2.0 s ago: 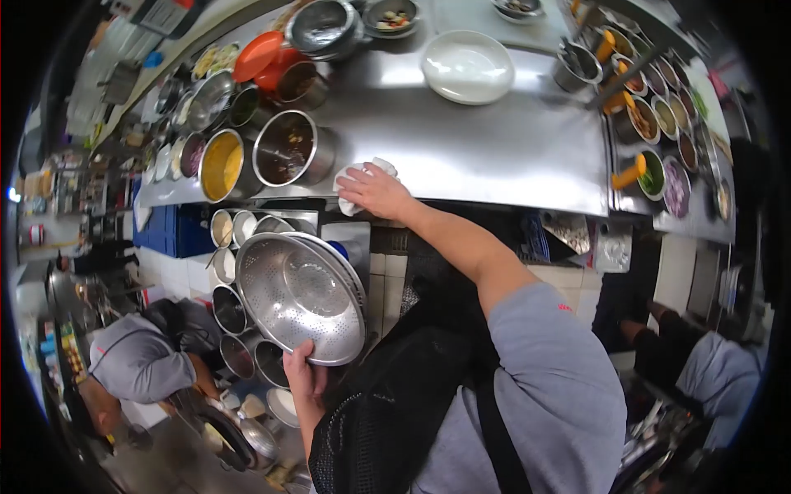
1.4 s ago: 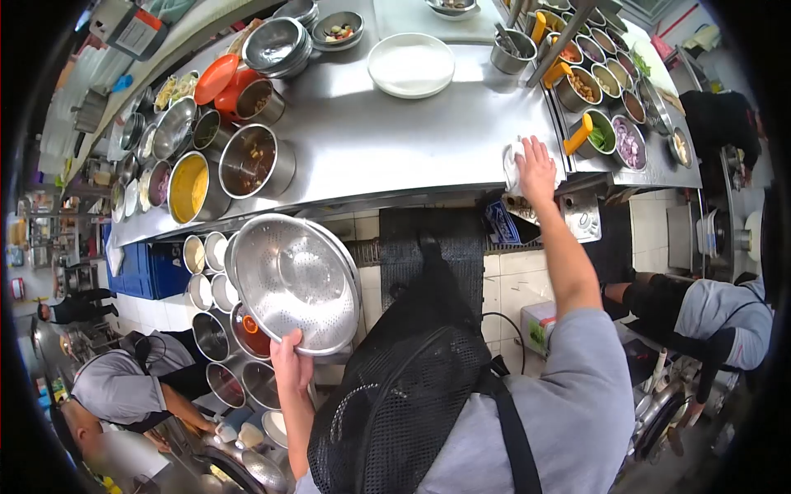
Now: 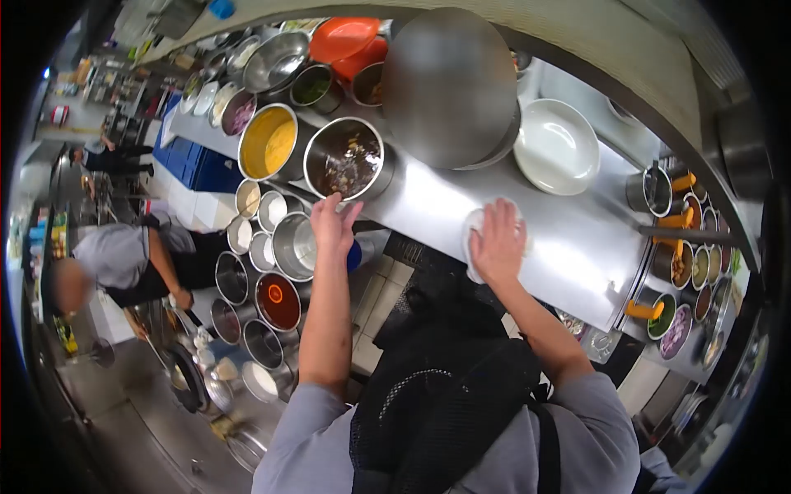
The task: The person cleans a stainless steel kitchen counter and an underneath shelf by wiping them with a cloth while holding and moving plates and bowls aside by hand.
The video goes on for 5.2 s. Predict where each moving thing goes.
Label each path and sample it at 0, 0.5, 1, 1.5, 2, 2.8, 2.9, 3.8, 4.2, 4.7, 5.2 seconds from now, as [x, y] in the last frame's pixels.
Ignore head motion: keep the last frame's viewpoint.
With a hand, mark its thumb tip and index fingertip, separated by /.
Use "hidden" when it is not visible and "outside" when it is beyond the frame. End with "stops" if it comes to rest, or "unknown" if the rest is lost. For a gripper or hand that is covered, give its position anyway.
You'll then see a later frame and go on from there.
white cleaning cloth: [492, 241] [388, 171] [342, 172] [342, 200] [429, 276] [368, 148] [353, 145] [340, 177] [336, 183] [383, 206] [414, 264]
steel pot of brown sauce: [346, 159] [300, 285] [280, 341] [296, 348] [303, 329] [298, 330] [295, 334] [297, 342] [296, 353] [303, 355] [293, 344]
left hand: [334, 192]/[333, 196] [292, 323]/[287, 309] [288, 378]/[278, 367] [304, 384]/[295, 379] [304, 362]/[296, 357] [302, 364]/[295, 356] [302, 369]/[293, 363] [304, 375]/[296, 370] [307, 385]/[299, 379] [311, 386]/[304, 380] [296, 374]/[289, 364]
right hand: [476, 233]/[491, 206] [373, 171]/[374, 145] [328, 175]/[323, 155] [339, 214]/[321, 206] [438, 268]/[412, 249] [335, 163]/[332, 140] [324, 166]/[322, 144] [321, 205]/[311, 195] [318, 204]/[308, 195] [370, 233]/[367, 227] [405, 252]/[397, 227]

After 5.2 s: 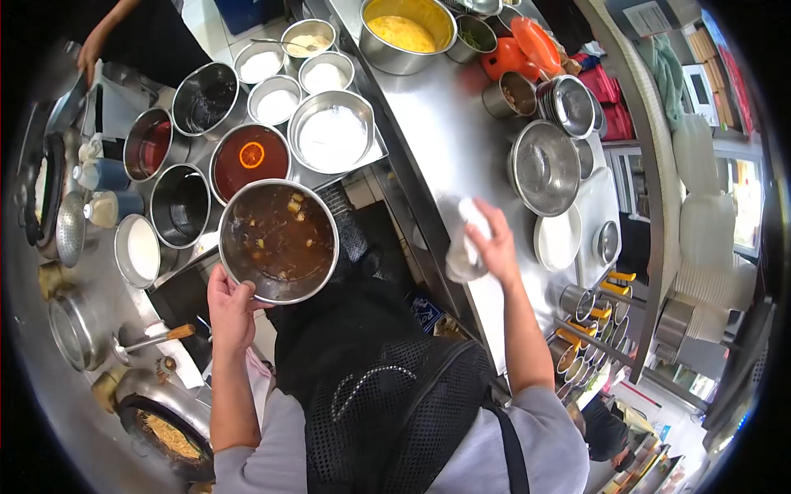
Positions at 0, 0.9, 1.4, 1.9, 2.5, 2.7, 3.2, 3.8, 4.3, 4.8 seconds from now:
white cleaning cloth: [467, 243] [437, 112] [440, 108] [436, 89] [442, 205] [408, 117] [481, 282] [434, 128] [497, 249] [504, 258]
steel pot of brown sauce: [279, 241] [304, 246] [299, 242] [298, 240] [294, 232] [290, 239] [322, 228] [368, 191] [449, 109] [457, 93]
left hand: [250, 283]/[246, 263] [278, 291]/[270, 276] [276, 286]/[267, 271] [276, 285]/[266, 276] [268, 277]/[260, 260] [266, 285]/[257, 275] [287, 263]/[283, 249] [336, 231]/[331, 221] [432, 128]/[423, 121] [467, 137]/[449, 141]
right hand: [469, 229]/[474, 205] [426, 116]/[429, 93] [432, 102]/[446, 86] [429, 88]/[440, 76] [438, 221]/[440, 205] [399, 129]/[401, 110] [474, 284]/[487, 274] [427, 124]/[435, 108] [486, 249]/[502, 234] [489, 264]/[511, 249]

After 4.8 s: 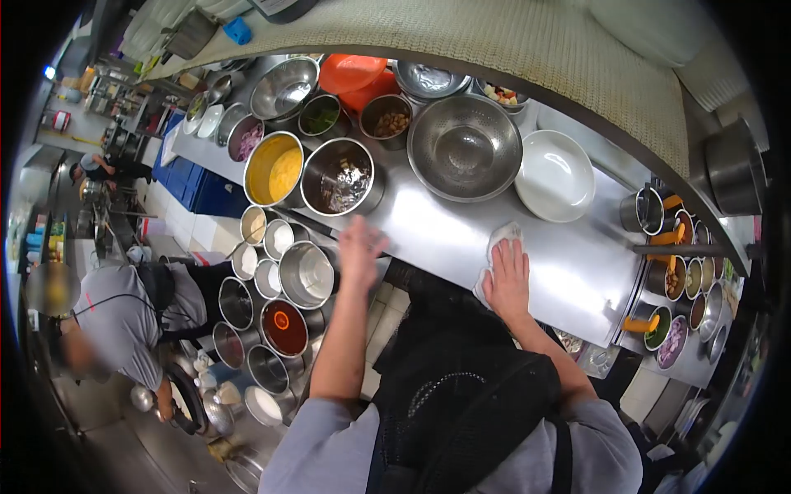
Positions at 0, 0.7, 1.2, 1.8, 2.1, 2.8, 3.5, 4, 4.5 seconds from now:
white cleaning cloth: [499, 259] [415, 197] [507, 258] [595, 325] [525, 284] [575, 333] [376, 286] [575, 311] [587, 276]
perforated steel colander bowl: [465, 147] [482, 160] [474, 150] [455, 172] stops
left hand: [358, 216]/[361, 223] [449, 193]/[433, 174] [438, 179]/[444, 165] [434, 212]/[434, 197] [436, 238]/[420, 234] [326, 327]/[328, 322] [303, 337]/[305, 331] [394, 337]/[396, 332] [455, 321]/[453, 315]
right hand: [489, 275]/[497, 247] [411, 220]/[416, 196] [389, 233]/[397, 212] [594, 321]/[610, 316] [517, 291]/[522, 277] [585, 324]/[589, 340] [380, 277]/[382, 267] [593, 329]/[589, 312] [573, 273]/[595, 263]

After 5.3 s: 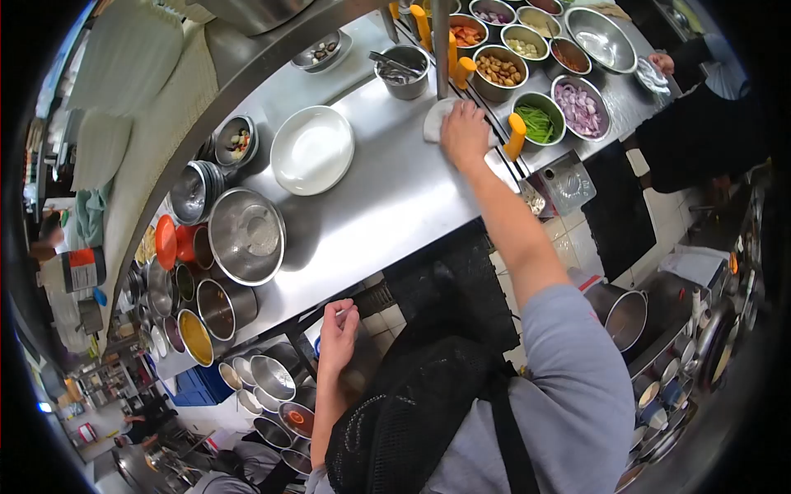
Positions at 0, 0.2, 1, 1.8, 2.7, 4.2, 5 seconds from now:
white cleaning cloth: [450, 123] [444, 175] [309, 301] [416, 247] [342, 253] [303, 267] [442, 224]
left hand: [354, 313]/[349, 305] [359, 324]/[353, 314] [355, 387]/[351, 380] [368, 302]/[368, 300] [359, 308]/[360, 305] [360, 319]/[360, 316] [362, 306]/[363, 304]
right hand: [447, 118]/[461, 102] [439, 176]/[449, 157] [295, 321]/[284, 307] [414, 242]/[417, 237] [340, 264]/[338, 255] [302, 289]/[295, 279] [442, 226]/[438, 218]

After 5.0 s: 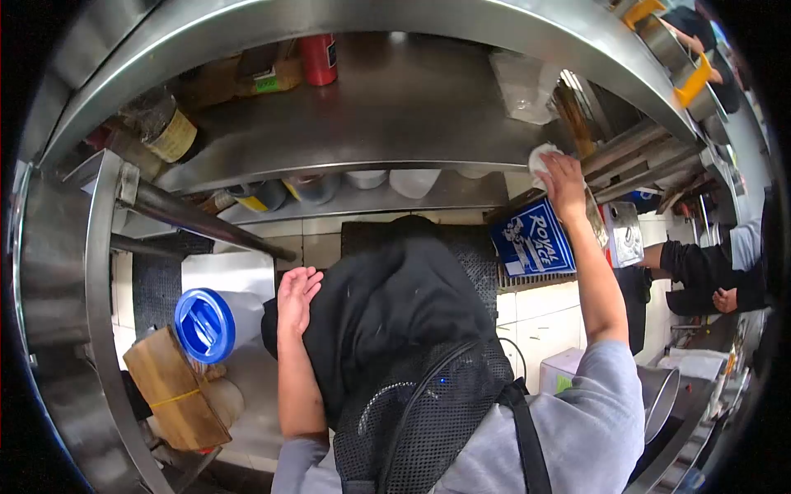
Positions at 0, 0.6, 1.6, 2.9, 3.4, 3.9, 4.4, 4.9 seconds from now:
white cleaning cloth: [546, 165] [391, 116] hidden [465, 141] [333, 146] [280, 165] [552, 181] [503, 98]
clear plastic bag: [524, 86] [524, 86] [419, 97] [539, 101] stops
left hand: [302, 273]/[304, 270] [300, 282]/[301, 279] [525, 65]/[511, 58] [498, 121]/[479, 92] [337, 267]/[330, 253] [321, 296]/[319, 286] [370, 267]/[370, 255] [357, 277]/[355, 267]
right hand: [535, 175]/[540, 155] [467, 78]/[464, 73] [408, 109]/[411, 84] [443, 99]/[458, 79] [311, 152]/[299, 129] [281, 185]/[264, 187] [563, 191]/[552, 179] [530, 84]/[526, 77]

